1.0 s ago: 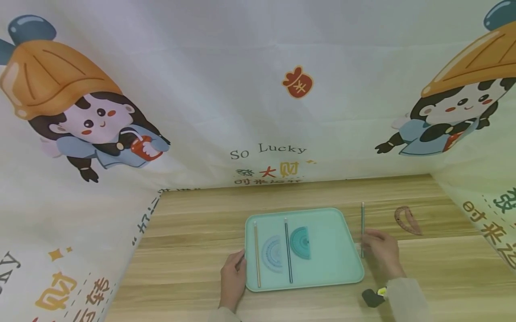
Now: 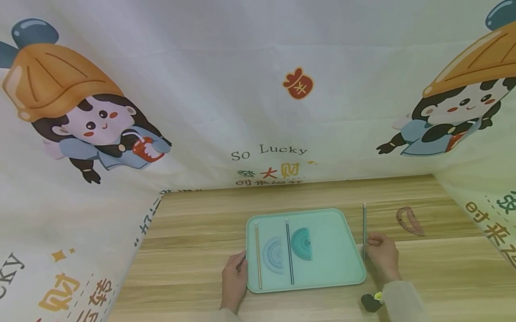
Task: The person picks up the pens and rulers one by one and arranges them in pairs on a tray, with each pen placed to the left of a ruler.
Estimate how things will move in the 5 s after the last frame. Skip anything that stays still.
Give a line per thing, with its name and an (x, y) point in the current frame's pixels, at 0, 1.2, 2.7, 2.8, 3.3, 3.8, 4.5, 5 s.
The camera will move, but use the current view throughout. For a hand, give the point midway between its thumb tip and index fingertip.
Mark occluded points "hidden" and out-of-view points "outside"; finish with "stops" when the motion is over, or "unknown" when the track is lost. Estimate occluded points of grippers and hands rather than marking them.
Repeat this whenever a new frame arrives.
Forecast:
teal-blue pencil: (364, 231) (363, 232) (363, 231) (363, 230) (359, 231) (346, 235) (328, 240) (323, 244)
right hand: (353, 236) (352, 242) (350, 238) (350, 238) (348, 237) (336, 240) (321, 247) (317, 251)

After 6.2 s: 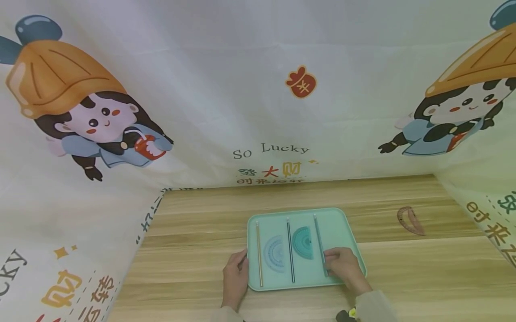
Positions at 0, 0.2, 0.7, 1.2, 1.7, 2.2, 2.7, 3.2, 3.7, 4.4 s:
right hand: (315, 254) (315, 254) (315, 254) (315, 255) (316, 255) (320, 253) (328, 248) (340, 244) (355, 239) (375, 228)

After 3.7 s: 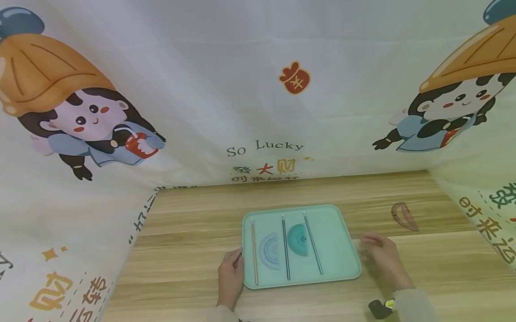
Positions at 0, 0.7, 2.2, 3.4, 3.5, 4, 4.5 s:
right hand: (350, 235) (369, 224) (387, 209) (381, 207) (381, 207) (381, 208) (376, 207)

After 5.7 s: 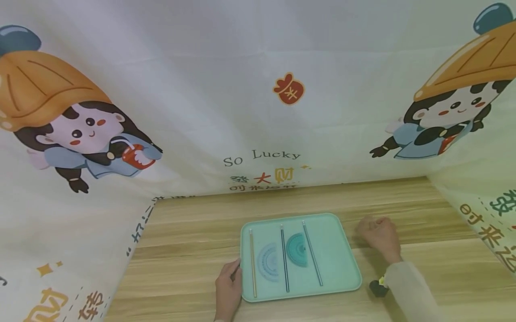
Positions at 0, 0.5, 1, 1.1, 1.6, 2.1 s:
translucent pink protractor: (368, 228) (357, 233) (345, 239) (343, 240) (332, 247) (328, 252)
right hand: (352, 222) (343, 227) (331, 235) (329, 235) (319, 241) (316, 245)

